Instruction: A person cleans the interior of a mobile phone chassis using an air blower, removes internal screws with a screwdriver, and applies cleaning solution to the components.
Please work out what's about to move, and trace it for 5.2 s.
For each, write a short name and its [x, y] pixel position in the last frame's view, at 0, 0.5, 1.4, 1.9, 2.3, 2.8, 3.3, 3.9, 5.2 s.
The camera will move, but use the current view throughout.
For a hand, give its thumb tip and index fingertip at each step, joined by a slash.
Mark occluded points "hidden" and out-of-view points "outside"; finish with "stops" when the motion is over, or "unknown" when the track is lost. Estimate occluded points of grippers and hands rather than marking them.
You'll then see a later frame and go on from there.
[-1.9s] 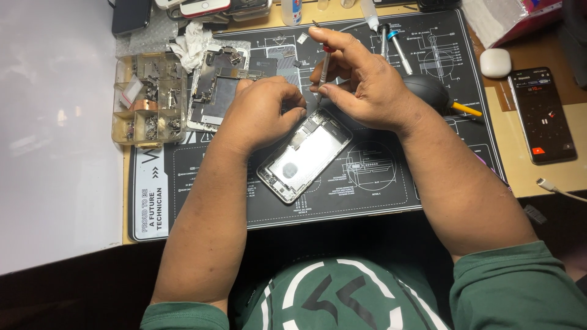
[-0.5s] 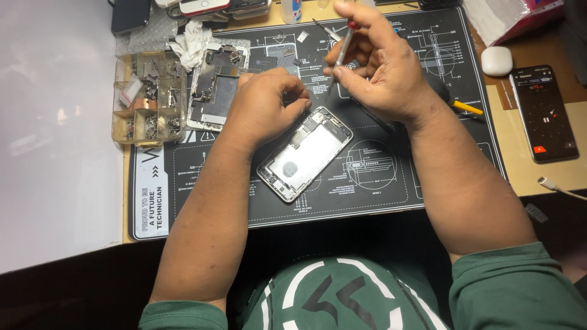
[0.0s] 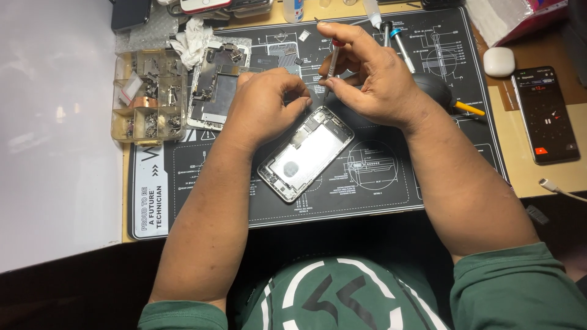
silver screwdriver with red cap: [331, 70] [327, 77] [327, 80] [324, 78] [329, 71] [340, 54] [342, 52] [365, 30] [409, 8]
left hand: [307, 101]/[305, 101] [308, 101]/[304, 103] [307, 102]/[305, 104] [307, 102]/[306, 104] [307, 101]/[303, 104] [316, 101]/[314, 100] [318, 100]/[314, 98] [305, 84]/[303, 92] [336, 57]/[335, 69]
right hand: [332, 82]/[320, 29] [326, 87]/[313, 38] [321, 81]/[312, 51] [318, 91]/[307, 51] [330, 85]/[318, 29] [336, 68]/[349, 2] [336, 65]/[352, 1] [357, 38]/outside [396, 14]/outside

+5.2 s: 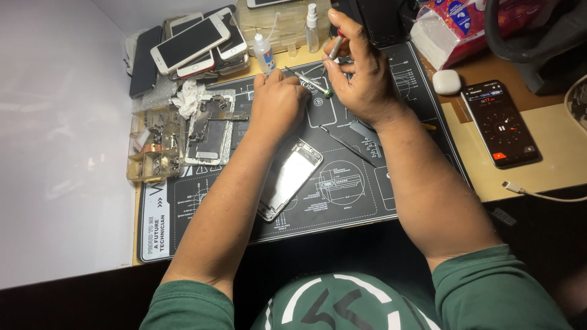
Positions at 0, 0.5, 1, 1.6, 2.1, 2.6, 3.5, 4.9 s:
silver screwdriver with red cap: [333, 55] [331, 57] [295, 107] [295, 110] [292, 111] [291, 112] [285, 122] [283, 118]
left hand: [303, 95]/[304, 104] [283, 97]/[296, 87] [271, 133]/[273, 130] [273, 139]/[276, 137] [274, 140]/[276, 136] [273, 140]/[276, 136] [277, 151]/[280, 148] [278, 151]/[279, 147]
right hand: [328, 60]/[333, 16] [326, 63]/[329, 20] [295, 119]/[277, 83] [296, 123]/[277, 88] [294, 124]/[275, 89] [293, 126]/[273, 90] [287, 127]/[266, 106] [286, 129]/[262, 102]

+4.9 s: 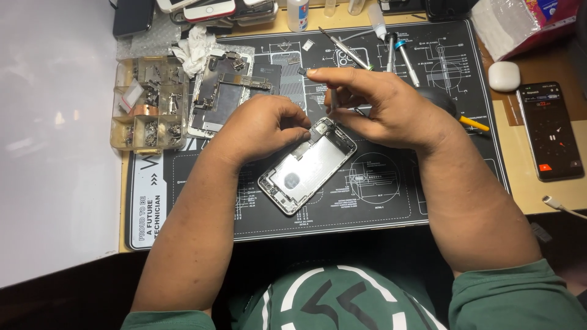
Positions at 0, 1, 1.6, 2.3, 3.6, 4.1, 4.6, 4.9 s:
silver screwdriver with red cap: [334, 99] [327, 90] [335, 82] [346, 95] [343, 116] [341, 111] [342, 105] [341, 99]
left hand: [307, 135]/[307, 129] [307, 133]/[311, 128] [310, 133]/[319, 129] [304, 134]/[310, 127] stops
right hand: [332, 113]/[311, 75] [328, 100]/[318, 48] [336, 93]/[332, 38] [351, 107]/[331, 64] [346, 129]/[323, 99] [348, 109]/[324, 84] [341, 118]/[319, 82] [347, 114]/[320, 73]

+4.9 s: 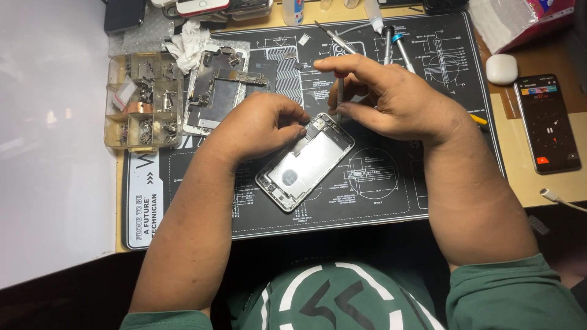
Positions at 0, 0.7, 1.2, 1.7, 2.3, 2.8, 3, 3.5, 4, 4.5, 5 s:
silver screwdriver with red cap: [339, 93] [317, 86] [323, 81] [366, 73] [355, 162] stops
black tweezers: hidden hidden hidden [379, 129] [379, 129] [377, 125] [377, 122] [401, 149] [383, 152] [378, 155] [375, 156]
right hand: [345, 109]/[317, 68] [326, 95]/[317, 39] [328, 91]/[321, 33] [375, 80]/[359, 27] [397, 136]/[393, 111] [391, 143]/[397, 141] [389, 134]/[395, 132] [368, 144]/[367, 135] [360, 148]/[362, 136] [355, 149]/[357, 141] [355, 148]/[355, 144]

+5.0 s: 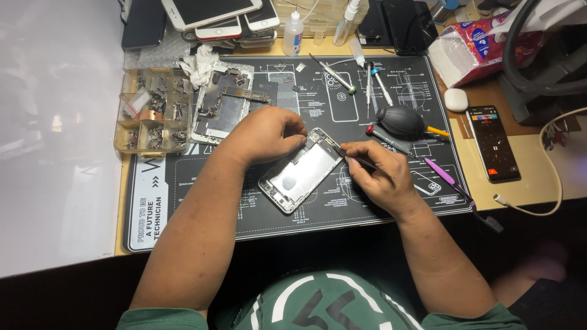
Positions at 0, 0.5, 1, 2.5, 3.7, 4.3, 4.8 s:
black tweezers: [366, 162] [360, 169] [377, 160] [382, 150] stops
right hand: [349, 156]/[348, 152] [345, 162]/[343, 160] [358, 153]/[360, 150] [357, 147]/[362, 143] stops

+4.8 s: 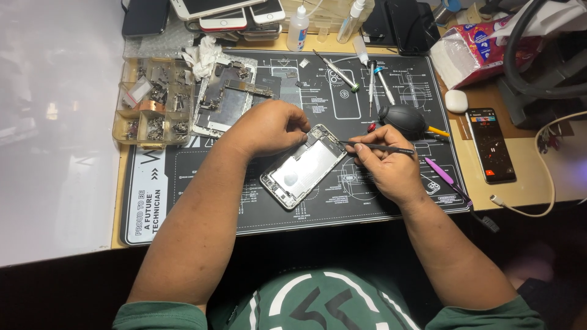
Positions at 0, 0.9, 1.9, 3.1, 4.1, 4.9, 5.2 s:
silver screwdriver with red cap: [374, 128] [374, 128] [374, 128] [374, 128] [374, 128] [388, 137] [416, 113]
black tweezers: [380, 147] [380, 146] [378, 146] [363, 135] [371, 154] stops
right hand: [356, 146]/[360, 141] [356, 144]/[361, 139] [355, 144]/[361, 139] [337, 134]/[342, 130] [363, 171]/[364, 152] [392, 142]/[395, 138] [413, 116]/[419, 115]

